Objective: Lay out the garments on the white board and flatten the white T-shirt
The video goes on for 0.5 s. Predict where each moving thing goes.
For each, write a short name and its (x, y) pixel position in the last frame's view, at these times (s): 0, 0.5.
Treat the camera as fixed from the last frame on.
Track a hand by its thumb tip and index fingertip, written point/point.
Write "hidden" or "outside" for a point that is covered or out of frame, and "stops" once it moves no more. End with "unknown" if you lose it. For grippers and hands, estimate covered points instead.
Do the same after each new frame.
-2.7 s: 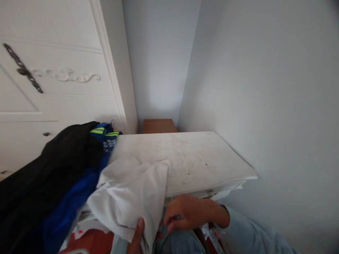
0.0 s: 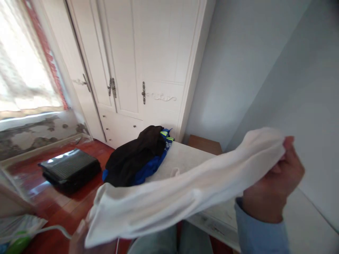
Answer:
white T-shirt: (185, 194) (148, 154)
right hand: (276, 132)/(271, 155) (172, 25)/(167, 50)

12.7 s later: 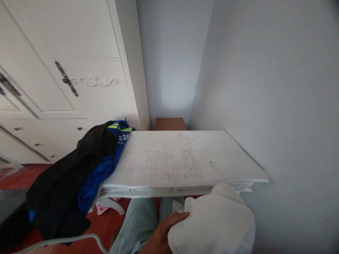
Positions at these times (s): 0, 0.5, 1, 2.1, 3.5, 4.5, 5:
white T-shirt: (215, 224) (194, 217) (174, 210) (183, 207) (170, 156) (188, 163) (183, 175)

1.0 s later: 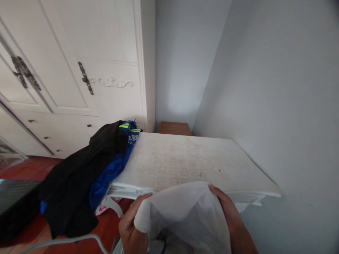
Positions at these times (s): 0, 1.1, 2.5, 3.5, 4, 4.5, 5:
white T-shirt: (185, 215) (200, 212) (188, 159) (196, 169) (191, 181) (190, 178) (191, 176)
left hand: (148, 207)/(149, 197) (156, 182)/(162, 181) (132, 152)/(131, 157) (168, 112)/(165, 111) (174, 152)/(173, 147) stops
right hand: (207, 182)/(203, 180) (228, 185)/(227, 181) (278, 33)/(275, 49) (248, 134)/(247, 138) (204, 156)/(200, 157) (196, 170)/(195, 172) (202, 166)/(200, 171)

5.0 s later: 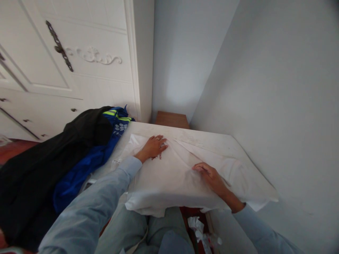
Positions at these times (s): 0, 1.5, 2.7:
white T-shirt: (183, 175) (192, 168) (175, 173)
left hand: (167, 146)/(166, 140) (160, 144)/(164, 145) (162, 142)/(163, 145)
right hand: (197, 166)/(194, 170) (165, 174)/(166, 171) (163, 139)/(169, 140)

